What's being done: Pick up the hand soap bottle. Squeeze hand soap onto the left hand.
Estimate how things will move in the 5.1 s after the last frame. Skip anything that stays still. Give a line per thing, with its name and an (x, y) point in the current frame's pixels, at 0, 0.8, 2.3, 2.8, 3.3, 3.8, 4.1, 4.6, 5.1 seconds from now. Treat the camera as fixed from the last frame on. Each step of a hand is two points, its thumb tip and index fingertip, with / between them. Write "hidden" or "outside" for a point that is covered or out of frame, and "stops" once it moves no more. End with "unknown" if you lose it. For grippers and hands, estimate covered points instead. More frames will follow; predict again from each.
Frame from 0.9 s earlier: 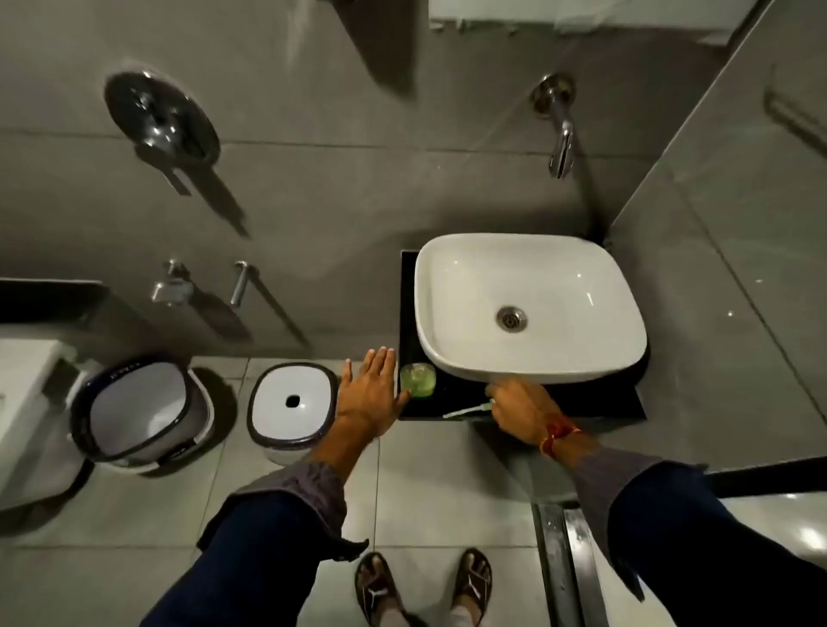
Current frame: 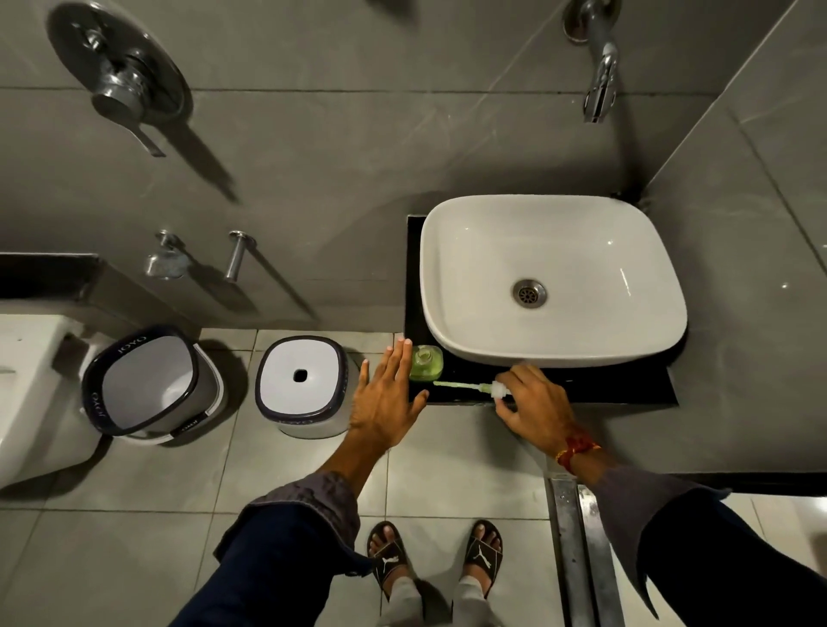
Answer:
white soap pump with dip tube: (486, 388) (464, 345) (426, 342) (430, 351) (429, 353) (428, 363) stops
right hand: (504, 405)/(505, 391) (453, 356)/(456, 337) (416, 352)/(428, 341) (418, 355)/(429, 355) (425, 359)/(437, 341) (420, 361)/(419, 344) (422, 366)/(421, 347) (424, 362)/(428, 352) (427, 368)/(432, 350)

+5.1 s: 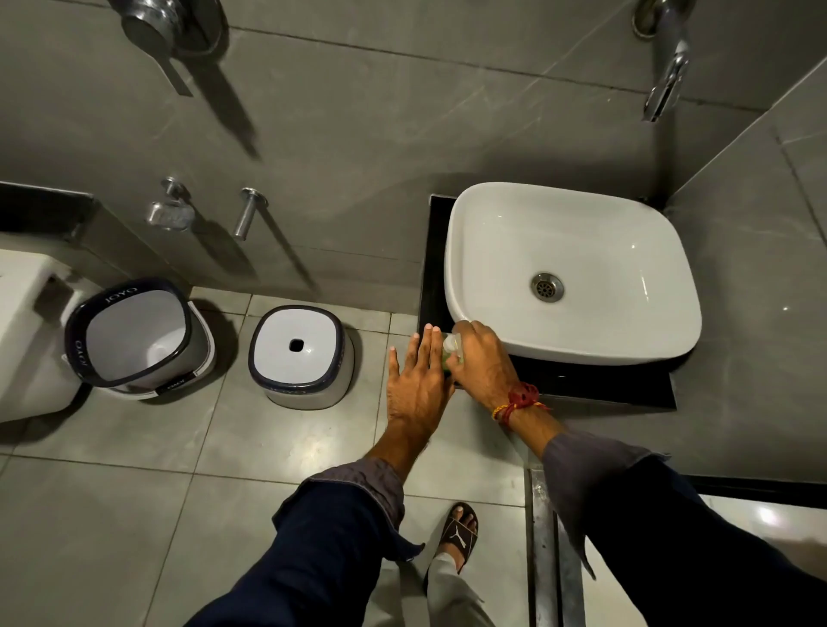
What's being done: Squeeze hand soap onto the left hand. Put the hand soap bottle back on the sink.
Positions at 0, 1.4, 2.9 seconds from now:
white soap pump with dip tube: (452, 344) (453, 341) (443, 323)
left hand: (455, 375)/(434, 330) (456, 377)/(437, 332) (439, 368)/(423, 314)

